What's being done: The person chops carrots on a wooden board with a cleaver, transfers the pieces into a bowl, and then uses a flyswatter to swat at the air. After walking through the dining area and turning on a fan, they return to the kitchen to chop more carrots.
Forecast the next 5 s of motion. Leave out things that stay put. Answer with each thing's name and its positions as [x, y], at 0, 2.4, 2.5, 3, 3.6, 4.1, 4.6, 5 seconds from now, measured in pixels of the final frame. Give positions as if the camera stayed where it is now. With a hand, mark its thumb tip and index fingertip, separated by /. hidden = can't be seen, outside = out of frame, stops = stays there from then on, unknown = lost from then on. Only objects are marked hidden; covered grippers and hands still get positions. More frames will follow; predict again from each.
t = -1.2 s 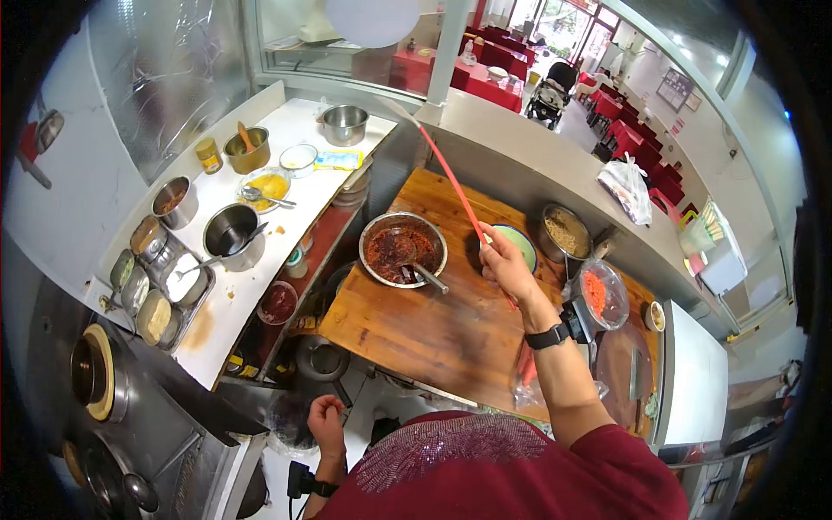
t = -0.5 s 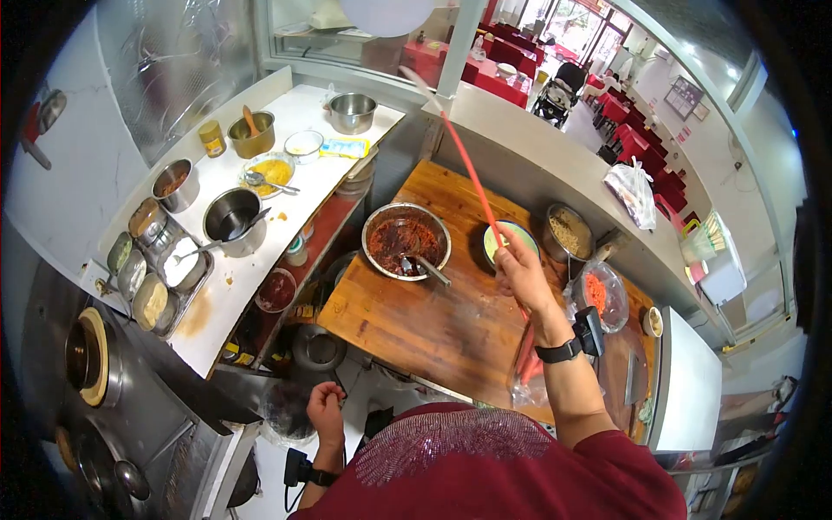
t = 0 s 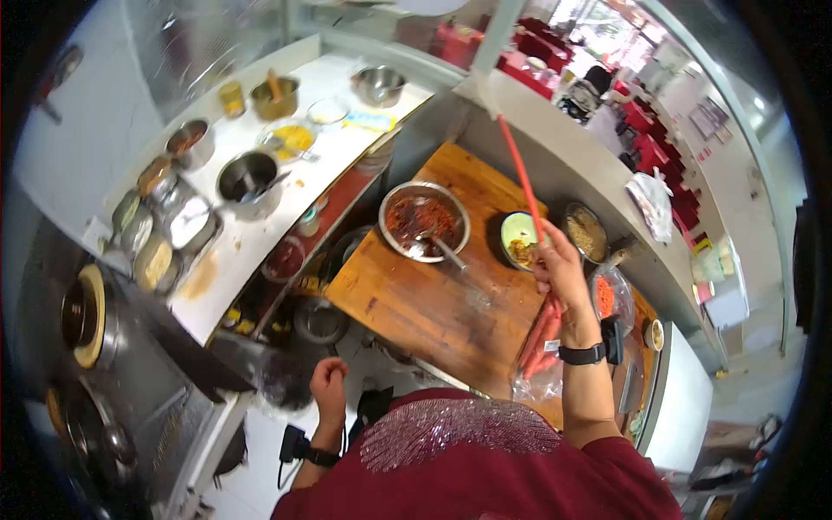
red-handled flyswatter: [520, 169] [619, 217] [627, 233] [651, 297] [571, 339] [694, 479] [687, 499] [677, 460]
left hand: [337, 368]/[339, 362] [402, 371]/[408, 365] [406, 363]/[410, 360] [485, 441]/[491, 436] outside/[414, 516] [433, 513]/[440, 507] outside unknown
right hand: [544, 244]/[539, 222] [593, 363]/[606, 326] [601, 377]/[608, 343] [607, 431]/[605, 407] [562, 450]/[563, 448] [671, 513]/[659, 505] outside [651, 483]/[645, 478]

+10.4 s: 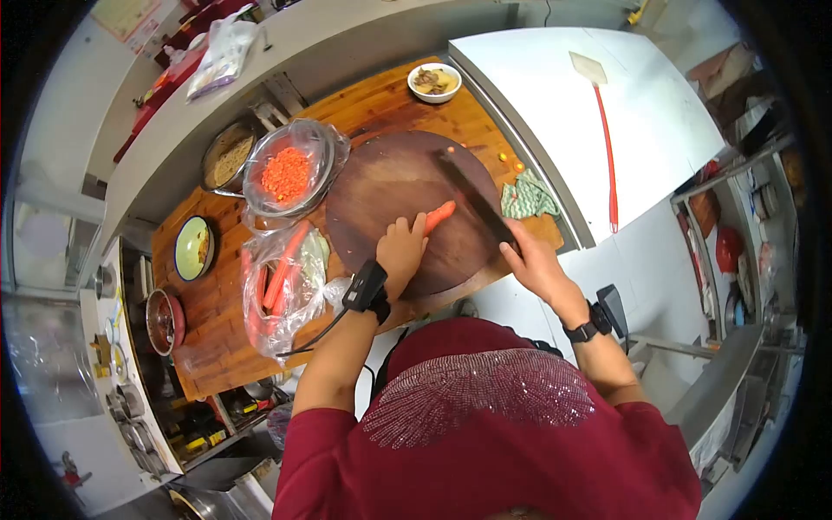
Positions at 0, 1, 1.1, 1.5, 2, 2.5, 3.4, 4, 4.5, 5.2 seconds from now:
cleaver with wooden handle: [477, 201] [472, 182] [471, 187] [426, 235] [421, 231] [408, 224] [417, 229] [420, 229] [415, 225] [480, 172]
large peeled carrot: [426, 224] [414, 243] [411, 249] [415, 238] [415, 232] [416, 229] [421, 226] [422, 224] [422, 225] [394, 232]
left hand: [426, 242]/[421, 218] [403, 269]/[389, 239] [386, 291]/[371, 268] [401, 281]/[388, 268] [408, 268]/[393, 251] [405, 269]/[394, 255] [416, 255]/[398, 237] [411, 259]/[398, 239] [411, 259]/[399, 240] [399, 245]/[395, 218]
right hand: [505, 246]/[505, 218] [504, 225]/[506, 213] [505, 229]/[509, 217] [471, 274]/[473, 259] [472, 261]/[474, 245] [464, 248]/[464, 240] [465, 258]/[471, 246] [466, 260]/[469, 245] [466, 251]/[465, 238] [510, 222]/[511, 195]

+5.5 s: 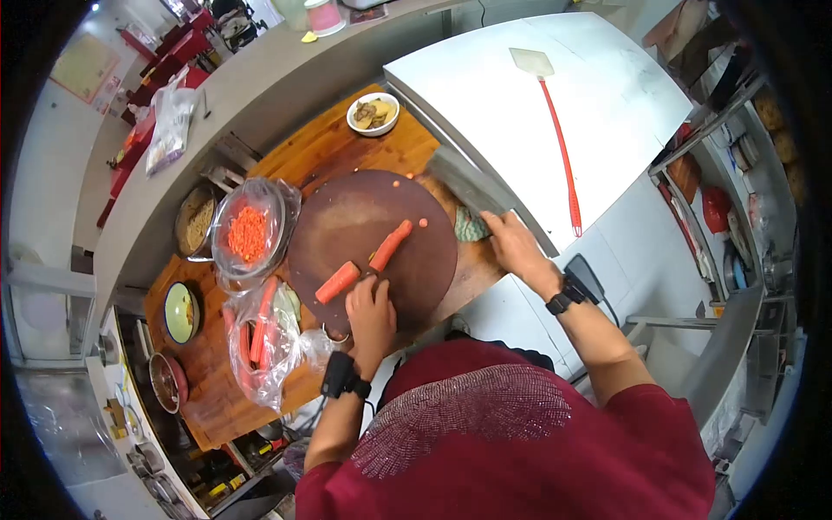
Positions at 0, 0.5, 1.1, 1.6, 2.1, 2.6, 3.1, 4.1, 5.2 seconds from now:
cleaver with wooden handle: [468, 186] [450, 182] [555, 187] hidden hidden hidden hidden hidden hidden
left hand: [388, 301]/[384, 282] [466, 331]/[471, 319] [629, 298]/[634, 289] [701, 248]/[699, 245] [712, 150]/[712, 148] [685, 114]/[684, 114] [695, 115]/[694, 119] [618, 10]/[615, 11] outside
right hand: [499, 236]/[485, 215] [464, 239]/[461, 221] [673, 287]/[669, 278] [714, 238]/[709, 232] [727, 171]/[722, 170] [700, 100]/[696, 98] [659, 48]/[655, 47] outside outside

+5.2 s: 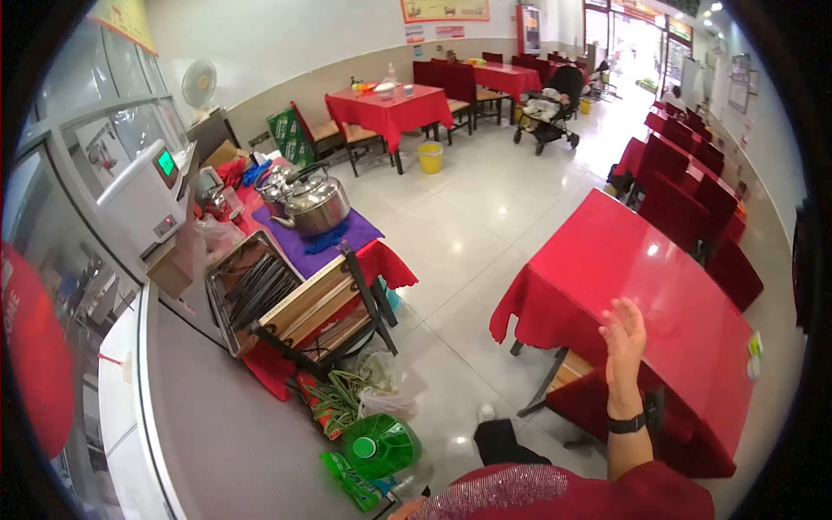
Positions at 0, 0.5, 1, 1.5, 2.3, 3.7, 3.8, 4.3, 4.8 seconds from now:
left hand: [427, 498]/[426, 488] [422, 334]/[420, 331] [409, 235]/[409, 236] [418, 166]/[417, 169] [363, 118]/[363, 120] [223, 106]/[217, 106] [220, 108]/[212, 107] unknown
right hand: [615, 322]/[622, 298] [529, 194]/[530, 184] [506, 153]/[507, 147] [479, 111]/[478, 108] [408, 93]/[409, 94] [298, 104]/[298, 104] [295, 103]/[294, 104] unknown

